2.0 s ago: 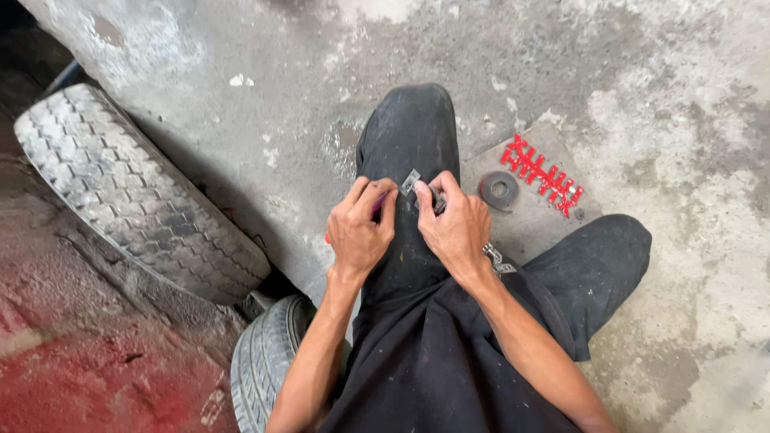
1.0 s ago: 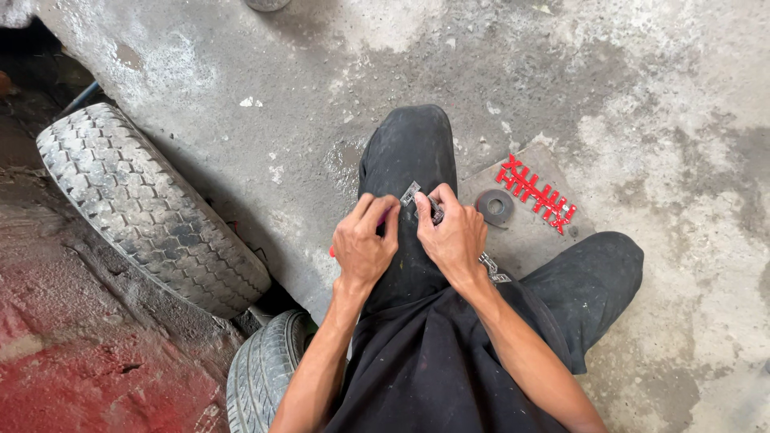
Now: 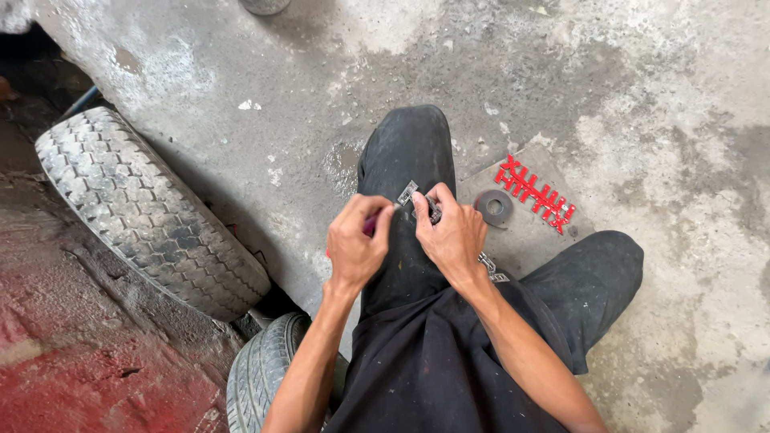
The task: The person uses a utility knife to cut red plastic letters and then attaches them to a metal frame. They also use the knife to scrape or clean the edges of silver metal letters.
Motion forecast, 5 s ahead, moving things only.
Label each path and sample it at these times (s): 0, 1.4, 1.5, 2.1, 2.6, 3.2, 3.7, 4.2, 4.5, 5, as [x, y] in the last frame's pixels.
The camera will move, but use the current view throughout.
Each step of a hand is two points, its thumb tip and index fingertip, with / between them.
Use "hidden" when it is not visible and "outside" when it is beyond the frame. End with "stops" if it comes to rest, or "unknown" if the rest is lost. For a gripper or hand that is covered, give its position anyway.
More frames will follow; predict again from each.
pink utility knife: [371, 223] [389, 226] [395, 225] [360, 226] [388, 226] [344, 219] [405, 249] [350, 213] [345, 214] [362, 208]
silver metal letter emblem: [436, 213] [442, 224] [442, 224] [442, 226] [443, 223] [443, 234] [448, 234] [448, 216] [435, 216] [439, 215]
left hand: [390, 205]/[387, 203] [402, 202]/[396, 197] [402, 199]/[394, 195] [391, 210]/[389, 199] [403, 201]/[397, 198] [356, 189]/[362, 211] [417, 204]/[411, 201] [377, 216]/[353, 198] [363, 202]/[358, 191] [386, 194]/[384, 189]
right hand: [413, 194]/[429, 205] [415, 207]/[434, 214] [416, 206]/[434, 214] [413, 209]/[434, 217] [418, 207]/[437, 213] [438, 207]/[444, 212] [439, 220]/[444, 223] [426, 204]/[428, 209] [407, 208]/[419, 203] [412, 212]/[431, 206]

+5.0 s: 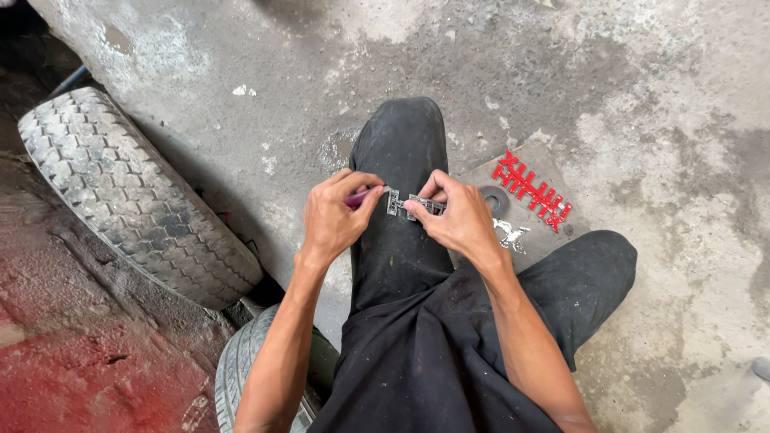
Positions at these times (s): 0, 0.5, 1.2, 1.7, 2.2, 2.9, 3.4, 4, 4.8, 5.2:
pink utility knife: [356, 200] [360, 202] [361, 197] [360, 190] [377, 195] [367, 195] [373, 192] [381, 194] [348, 206] [350, 197]
silver metal letter emblem: [434, 209] [439, 212] [437, 210] [434, 211] [421, 219] [421, 218] [422, 216] stops
left hand: [381, 187]/[378, 182] [386, 193]/[383, 190] [387, 188]/[384, 185] [385, 195]/[374, 179] [389, 193]/[380, 194] [385, 192]/[380, 191] [383, 191]/[377, 191] [390, 194]/[382, 191] [369, 199]/[371, 193] [361, 190]/[358, 196]

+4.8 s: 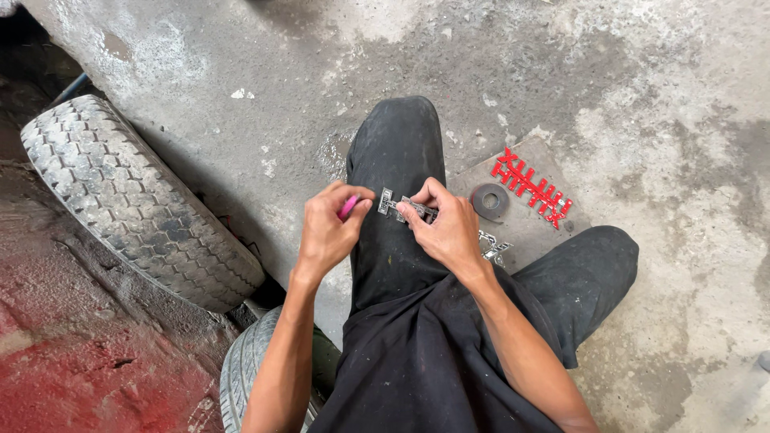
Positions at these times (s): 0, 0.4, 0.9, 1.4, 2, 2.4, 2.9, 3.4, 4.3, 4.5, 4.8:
pink utility knife: [348, 207] [349, 198] [346, 199] [358, 212] [355, 217] [356, 215] [360, 209] [369, 208] [367, 207] [360, 211] [369, 210]
silver metal letter emblem: [427, 214] [427, 213] [425, 213] [427, 205] [431, 204] [430, 204] [434, 213] [420, 238] stops
left hand: [368, 200]/[370, 194] [360, 191]/[357, 197] [365, 190]/[352, 181] [379, 206]/[373, 202] [380, 208]/[378, 205] [377, 205]/[375, 203] [367, 217]/[362, 194] [361, 221]/[373, 200] [358, 204]/[364, 194] [358, 210]/[361, 198] [367, 208]/[373, 194]
right hand: [399, 204]/[418, 207] [399, 203]/[418, 205] [399, 203]/[417, 203] [399, 200]/[416, 198] [401, 199]/[418, 198] [402, 197]/[417, 196] [414, 205]/[419, 191] [405, 207]/[417, 204] stops

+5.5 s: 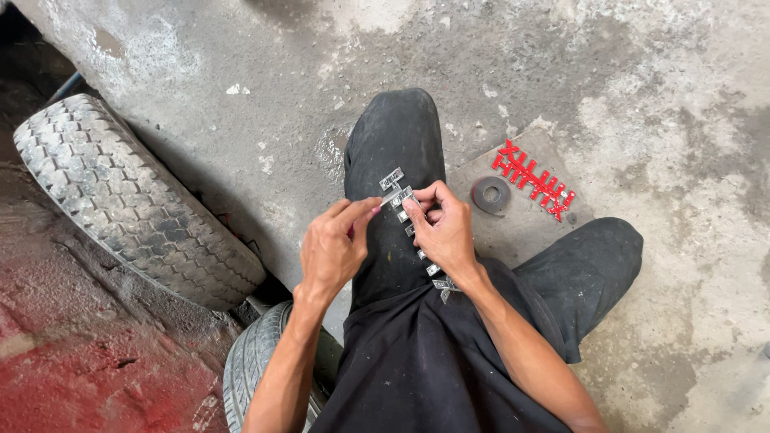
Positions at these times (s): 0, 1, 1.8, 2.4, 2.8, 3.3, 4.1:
pink utility knife: [372, 212] [367, 202] [361, 206] [358, 213] [367, 218] [355, 234] [366, 212]
silver metal letter emblem: [416, 236] [415, 234] [439, 204] [436, 206] [436, 207] [436, 208] [418, 215]
left hand: [370, 208]/[376, 198] [369, 202]/[375, 190] [369, 198]/[373, 191] [372, 202]/[376, 196] [373, 217]/[378, 208] [372, 225]/[378, 219] [365, 216]/[362, 214]

